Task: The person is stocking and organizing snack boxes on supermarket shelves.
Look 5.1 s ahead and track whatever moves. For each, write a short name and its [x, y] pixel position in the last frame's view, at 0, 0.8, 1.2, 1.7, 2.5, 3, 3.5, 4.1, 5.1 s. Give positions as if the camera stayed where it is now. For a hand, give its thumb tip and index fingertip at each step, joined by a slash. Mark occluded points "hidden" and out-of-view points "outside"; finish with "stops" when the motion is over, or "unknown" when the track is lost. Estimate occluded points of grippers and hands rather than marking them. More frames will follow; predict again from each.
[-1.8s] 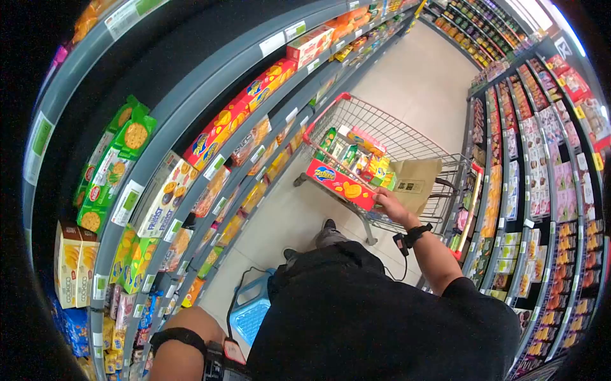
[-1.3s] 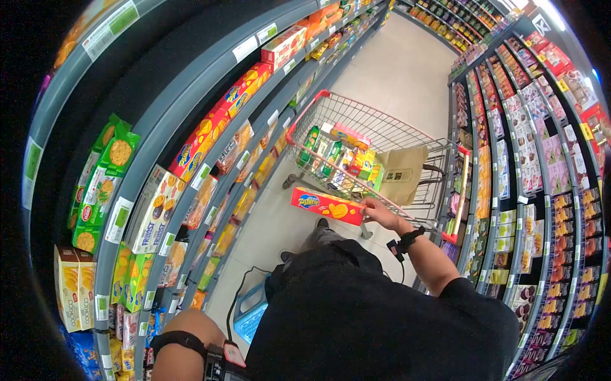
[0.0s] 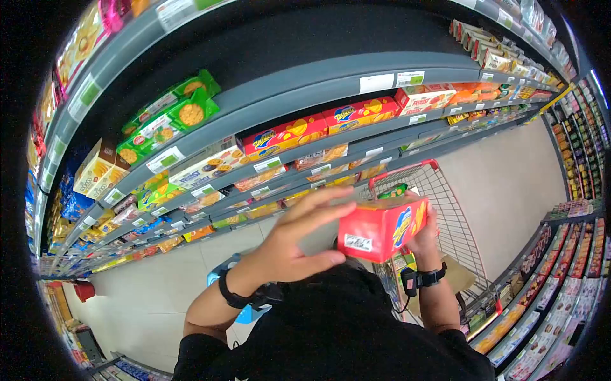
red and yellow Zecheese biscuit box: [384, 229] [383, 199] [390, 208] [392, 222] [355, 196] [329, 170] [297, 134] [291, 131] [286, 123]
left hand: [341, 252]/[349, 202] [381, 196]/[376, 178] [405, 181]/[405, 178] [412, 198]/[409, 196] [318, 194]/[314, 187] [281, 182]/[273, 155] [254, 142]/[250, 120] [254, 127]/[251, 113] [320, 125]/[324, 110]
right hand: [431, 202]/[407, 194] [441, 169]/[418, 167] [425, 175]/[405, 184] [422, 189]/[402, 197] [408, 180]/[397, 174] [377, 157]/[375, 136] [334, 113]/[336, 99] [329, 109]/[329, 95] [458, 215]/[465, 217]

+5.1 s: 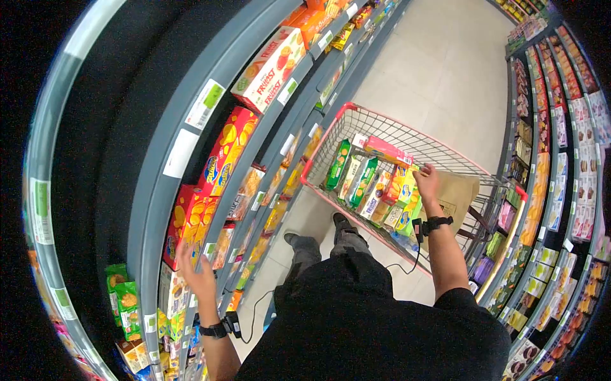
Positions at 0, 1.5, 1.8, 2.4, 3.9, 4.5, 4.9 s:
red and yellow Zecheese biscuit box: [399, 185] [366, 232] [307, 282] [276, 342] [261, 339] [266, 337] [275, 318]
left hand: [202, 258]/[192, 245] [270, 316]/[269, 309] [254, 340]/[244, 327] outside/[240, 370] [240, 363]/[231, 352] [244, 360]/[236, 349] [240, 340]/[259, 340]
right hand: [414, 170]/[424, 163] [385, 262]/[382, 255] [333, 315]/[322, 300] [288, 339]/[279, 326] [274, 352]/[267, 339] [273, 350]/[264, 334] [288, 321]/[280, 312]

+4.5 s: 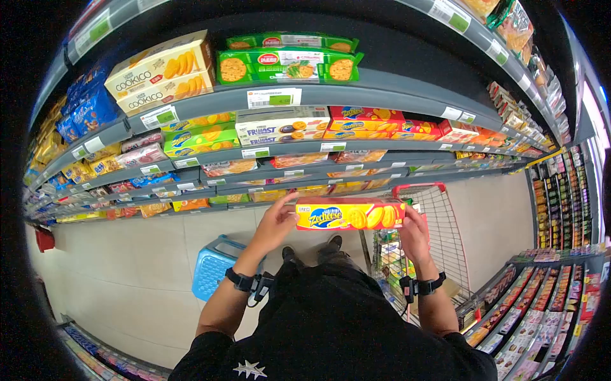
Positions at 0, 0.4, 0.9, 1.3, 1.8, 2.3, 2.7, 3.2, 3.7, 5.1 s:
red and yellow Zecheese biscuit box: [349, 216] [373, 210] [414, 204] [433, 189] [453, 143] [447, 109] [439, 108] [437, 101] [432, 100] [429, 118]
green cracker packet: hidden hidden hidden hidden [405, 213] [405, 213] [405, 213] [405, 213] [405, 213] [407, 225]
left hand: [298, 216]/[298, 196] [330, 192]/[335, 214] [407, 176]/[401, 189] [445, 191]/[438, 170] [462, 145]/[460, 127] [454, 108]/[448, 90] [448, 104]/[442, 88] [446, 109]/[438, 98] [437, 107]/[432, 89] [440, 117]/[428, 98]
right hand: [407, 218]/[399, 202] [428, 209]/[421, 200] [458, 196]/[451, 191] [466, 186]/[461, 186] [485, 169]/[484, 160] [466, 189]/[464, 186] [464, 191]/[462, 188] [468, 213]/[466, 211] [447, 216]/[445, 217] [401, 220]/[400, 225]

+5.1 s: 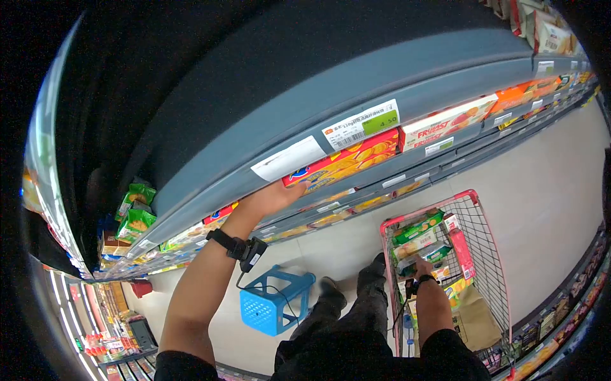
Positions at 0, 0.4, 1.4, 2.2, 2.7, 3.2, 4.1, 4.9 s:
red and yellow Zecheese biscuit box: [342, 160] [339, 143] [342, 159] stops
green cracker packet: [427, 258] [427, 266] [275, 318] [240, 320] [239, 317] [242, 319] [231, 315] [293, 319]
left hand: [310, 187]/[292, 155] [306, 182]/[293, 151] [240, 326]/[241, 303] [206, 329]/[198, 317] [200, 322]/[198, 304] [212, 334]/[209, 327] [196, 320]/[197, 303] [245, 341]/[253, 315]
right hand: [413, 256]/[415, 261] [425, 265]/[421, 266] [287, 343]/[283, 333] [249, 327]/[253, 319] [244, 334]/[248, 320] [233, 321]/[241, 308] [227, 338]/[230, 315] [272, 349]/[277, 325]

